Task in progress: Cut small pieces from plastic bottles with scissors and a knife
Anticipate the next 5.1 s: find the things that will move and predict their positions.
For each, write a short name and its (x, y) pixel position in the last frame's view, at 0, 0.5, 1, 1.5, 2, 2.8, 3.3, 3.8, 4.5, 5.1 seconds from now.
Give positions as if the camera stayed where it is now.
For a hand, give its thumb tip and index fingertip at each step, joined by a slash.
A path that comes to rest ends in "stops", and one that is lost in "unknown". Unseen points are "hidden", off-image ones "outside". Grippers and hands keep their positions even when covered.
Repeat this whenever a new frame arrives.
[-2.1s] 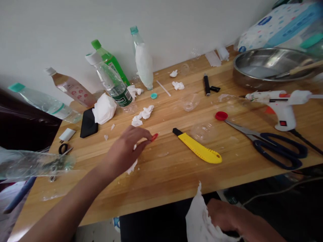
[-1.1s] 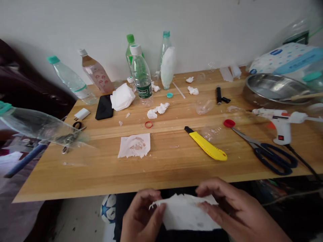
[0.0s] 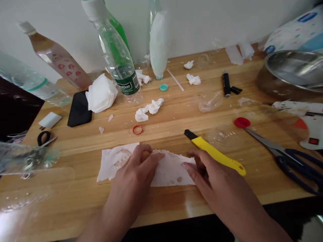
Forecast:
stained white tissue, larger sheet: (171, 169) (172, 167) (170, 163) (173, 161) stops
stained white tissue, smaller ragged sheet: (116, 161) (116, 161) (116, 161) (116, 161) (116, 161) (116, 161) (116, 161) (116, 161) (116, 161) (113, 178)
left hand: (150, 163)/(163, 155) (145, 167)/(160, 160) (146, 166)/(159, 157) (146, 160)/(152, 156) (159, 206)/(166, 164) (161, 184)/(169, 163) unknown
right hand: (188, 162)/(190, 158) (190, 161)/(196, 152) (189, 178)/(179, 170) (187, 176)/(178, 169) (183, 171)/(174, 160) (180, 171)/(170, 161) unknown

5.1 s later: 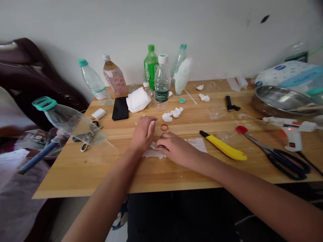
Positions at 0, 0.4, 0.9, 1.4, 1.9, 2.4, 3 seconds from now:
stained white tissue, smaller ragged sheet: (153, 151) (158, 154) (160, 155) (153, 151) (155, 147) stops
left hand: (156, 123)/(159, 122) (166, 129)/(164, 124) (138, 114)/(142, 114) (142, 155)/(147, 151) (143, 160)/(149, 151) (147, 154)/(152, 142) (148, 153)/(152, 145)
right hand: (160, 147)/(157, 150) (170, 153)/(165, 155) (210, 187)/(200, 183) (165, 150)/(163, 154) (168, 138)/(165, 132) (169, 150)/(166, 153) (175, 162)/(172, 165)

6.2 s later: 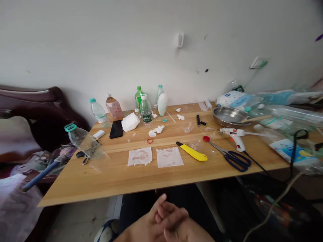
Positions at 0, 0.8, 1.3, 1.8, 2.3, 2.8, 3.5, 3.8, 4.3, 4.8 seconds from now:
small clear curved plastic piece: (188, 127) (187, 126) (149, 128) (148, 118) (146, 124) (148, 124) (153, 124) (139, 120) (63, 185) (94, 163)
clear ribbed plastic bottle piece: (100, 165) (100, 165) (100, 165) (100, 165) (100, 165) (100, 165) (100, 165) (100, 165) (104, 165) (120, 154)

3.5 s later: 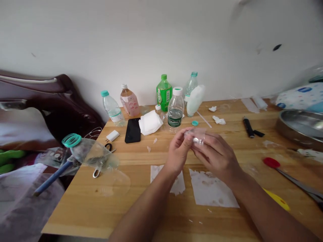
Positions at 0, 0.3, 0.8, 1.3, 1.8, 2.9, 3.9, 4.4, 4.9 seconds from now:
small clear curved plastic piece: (195, 137) (186, 140) (60, 233) (104, 204) (190, 137) (186, 147) (186, 147) (188, 148) (187, 149)
clear ribbed plastic bottle piece: (113, 183) (113, 183) (119, 186) (144, 187) (205, 142) (202, 151) (203, 150) stops
left hand: (190, 135)/(192, 129) (171, 142)/(174, 129) (42, 231)/(55, 212) (100, 201)/(106, 180) (196, 147)/(188, 128) (196, 153)/(189, 139) (193, 150)/(189, 137) (195, 153)/(190, 139) (195, 154)/(189, 141)
right hand: (194, 147)/(189, 140) (205, 153)/(204, 156) (113, 209)/(124, 167) (141, 205)/(140, 166) (199, 152)/(199, 129) (197, 157)/(192, 137) (197, 156)/(191, 137) (200, 150)/(193, 141) (197, 150)/(193, 141)

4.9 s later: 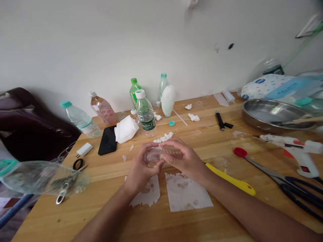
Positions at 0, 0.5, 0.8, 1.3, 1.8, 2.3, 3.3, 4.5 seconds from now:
clear ribbed plastic bottle piece: (171, 153) (171, 153) (171, 154) (172, 159) (171, 161) (172, 161) (172, 161) (169, 159)
left hand: (164, 160)/(158, 146) (164, 159)/(161, 145) (164, 159)/(161, 145) (166, 166)/(161, 148) (165, 165)/(162, 148) (166, 166)/(163, 150) (164, 164)/(160, 150) (162, 162)/(159, 146)
right hand: (163, 155)/(160, 146) (163, 153)/(161, 145) (164, 154)/(161, 148) (165, 156)/(162, 151) (165, 156)/(164, 154) (165, 154)/(163, 149) (164, 156)/(162, 152) (161, 168)/(157, 147)

